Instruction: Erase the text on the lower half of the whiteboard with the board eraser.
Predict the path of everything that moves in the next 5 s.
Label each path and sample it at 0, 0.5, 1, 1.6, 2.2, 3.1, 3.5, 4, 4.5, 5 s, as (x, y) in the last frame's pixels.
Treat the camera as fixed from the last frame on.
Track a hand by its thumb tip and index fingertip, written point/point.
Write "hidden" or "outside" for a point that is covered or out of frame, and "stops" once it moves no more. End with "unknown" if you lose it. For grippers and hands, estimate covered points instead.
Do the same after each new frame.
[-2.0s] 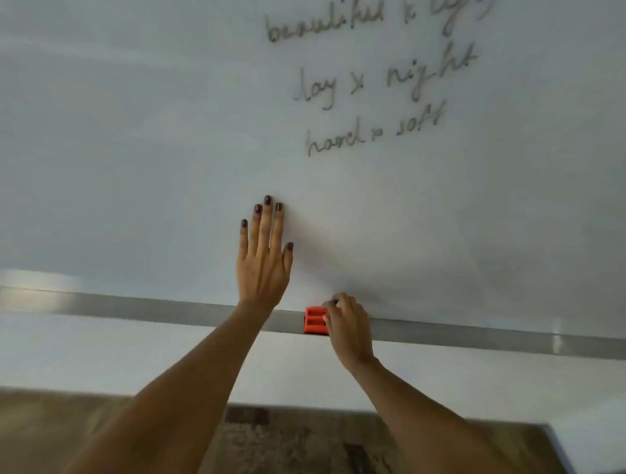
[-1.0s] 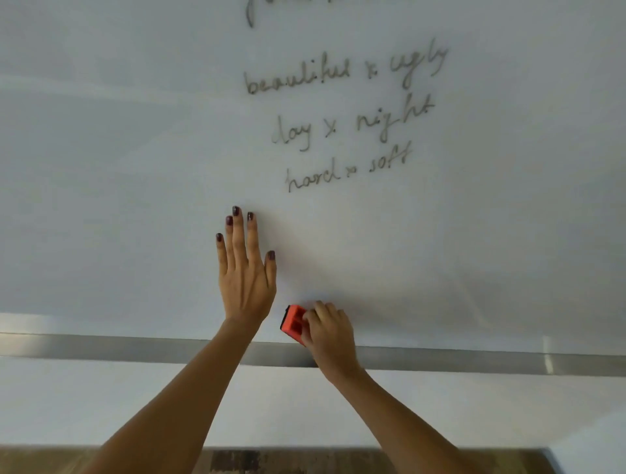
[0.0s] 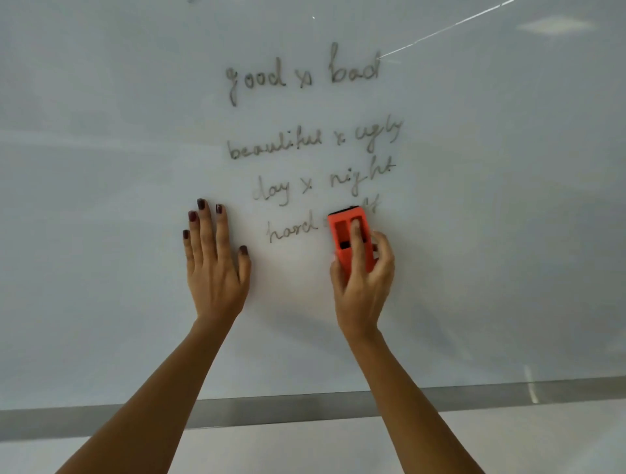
red board eraser: (352, 245) (401, 228) (340, 238) (360, 236) (331, 244) (291, 251) (305, 249) (362, 215) (377, 196) (396, 193)
right hand: (338, 251)/(361, 223) (383, 227)/(414, 210) (331, 246)/(345, 216) (344, 241)/(368, 217) (316, 249)/(340, 227) (284, 260)/(290, 232) (303, 255)/(303, 231) (352, 223)/(369, 195) (363, 205)/(388, 175) (379, 195)/(409, 171)

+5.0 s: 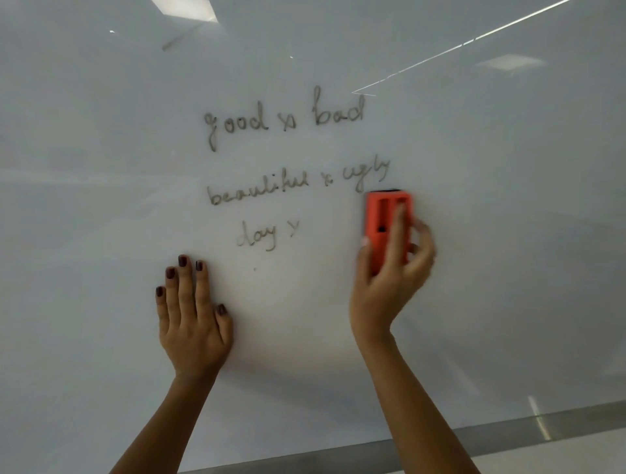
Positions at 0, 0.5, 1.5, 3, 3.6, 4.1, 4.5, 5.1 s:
red board eraser: (388, 232) (370, 238) (251, 261) (364, 243) (410, 185) (378, 186) (345, 197) (247, 209)
left hand: (210, 300)/(188, 262) (212, 299)/(189, 261) (211, 299)/(190, 263) (210, 300)/(191, 262) (196, 261)/(171, 226) (185, 234)/(145, 193) (183, 236)/(144, 194) (181, 235)/(143, 195)
right hand: (371, 235)/(400, 209) (352, 239)/(386, 218) (249, 269)/(247, 238) (349, 249)/(373, 220) (390, 188)/(423, 162) (358, 192)/(389, 161) (326, 203)/(357, 172) (240, 220)/(246, 180)

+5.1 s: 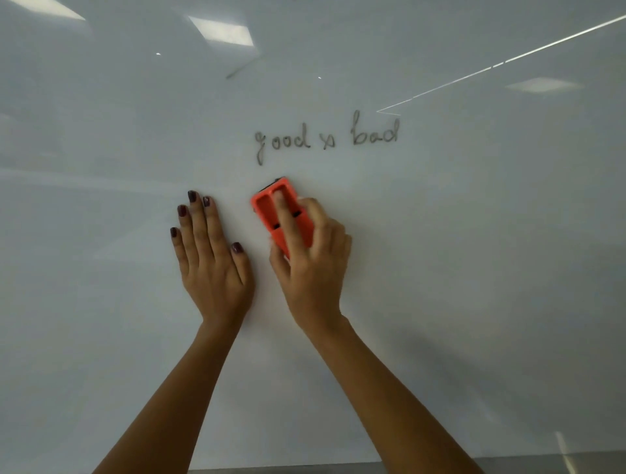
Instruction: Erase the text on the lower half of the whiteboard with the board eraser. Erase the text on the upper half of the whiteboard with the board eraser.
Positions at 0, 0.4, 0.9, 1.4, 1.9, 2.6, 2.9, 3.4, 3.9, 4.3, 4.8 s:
red board eraser: (286, 219) (262, 222) (336, 201) (428, 169) (424, 136) (286, 160) (264, 167) (266, 174) (311, 154) (259, 183) (251, 197)
right hand: (278, 228)/(287, 193) (257, 229)/(257, 196) (323, 207)/(345, 175) (407, 171)/(445, 146) (400, 139)/(438, 107) (287, 167)/(289, 130) (262, 175)/(263, 135) (267, 180)/(266, 143) (295, 164)/(316, 128) (258, 190)/(256, 151) (252, 206)/(244, 170)

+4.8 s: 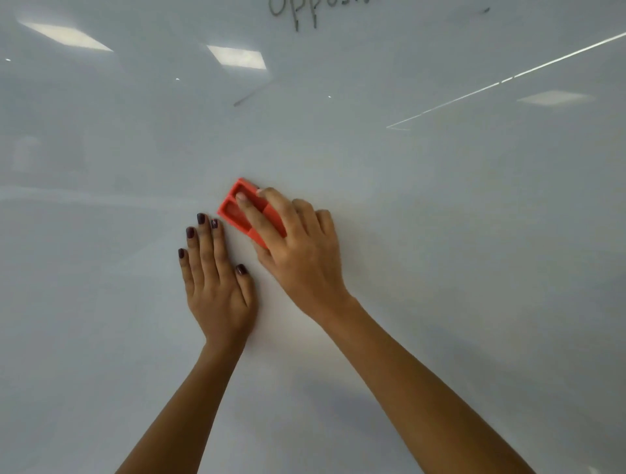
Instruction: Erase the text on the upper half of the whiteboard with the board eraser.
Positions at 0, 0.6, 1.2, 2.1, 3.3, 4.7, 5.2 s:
red board eraser: (257, 217) (346, 161) (309, 86) (241, 132) (376, 138) outside outside
left hand: (230, 262)/(204, 224) (239, 213)/(212, 169) (238, 197)/(208, 153) (239, 192)/(189, 160) (234, 203)/(214, 167) (247, 154)/(220, 102) (247, 156)/(221, 102)
right hand: (258, 225)/(250, 191) (339, 174)/(344, 131) (304, 109)/(312, 53) (246, 142)/(235, 100) (365, 146)/(387, 106) outside outside

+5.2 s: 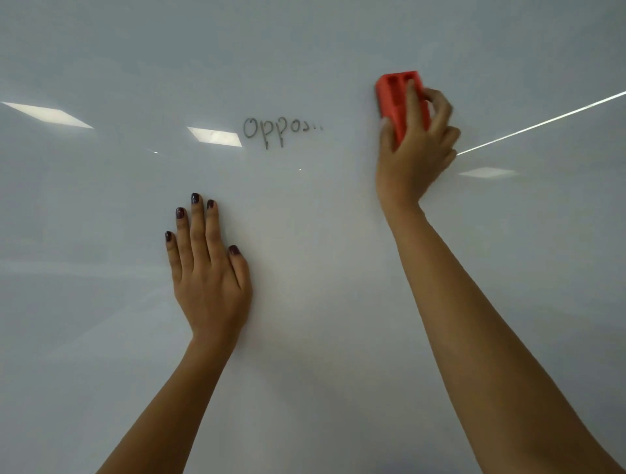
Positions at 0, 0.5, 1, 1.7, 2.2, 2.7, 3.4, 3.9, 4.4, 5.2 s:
red board eraser: (404, 108) (350, 118) (281, 137) (252, 141) (317, 164) (251, 153) (284, 276) (244, 419) (307, 337) (278, 442)
left hand: (220, 248)/(198, 204) (219, 249)/(200, 205) (218, 252)/(199, 207) (219, 253)/(199, 208) (217, 255)/(194, 208) (185, 299)/(153, 260) (170, 335)/(142, 296) (158, 337)/(146, 297) (162, 342)/(144, 302) (164, 352)/(146, 311)
right hand: (388, 121)/(411, 85) (334, 130)/(354, 94) (276, 151)/(280, 109) (246, 155)/(252, 113) (302, 177)/(320, 138) (247, 171)/(248, 131) (282, 284)/(268, 257) (241, 432)/(207, 418) (298, 344)/(302, 317) (279, 448)/(252, 428)

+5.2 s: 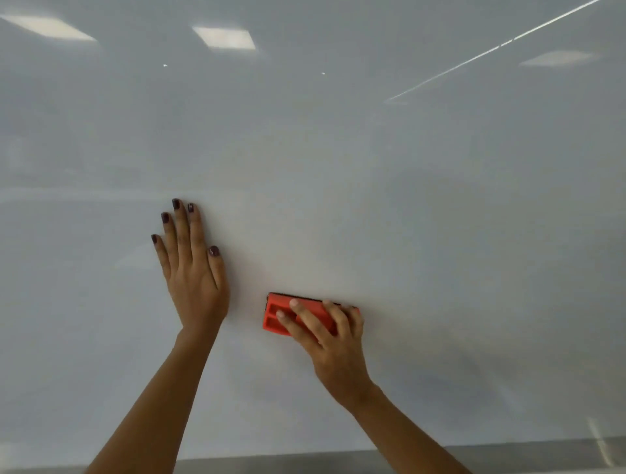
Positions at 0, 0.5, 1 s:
red board eraser: (310, 318) (326, 452) (329, 464)
left hand: (204, 245)/(181, 209) (236, 385)/(225, 348) (235, 401)/(225, 364)
right hand: (311, 322)/(288, 307) outside/(302, 443) outside/(306, 466)

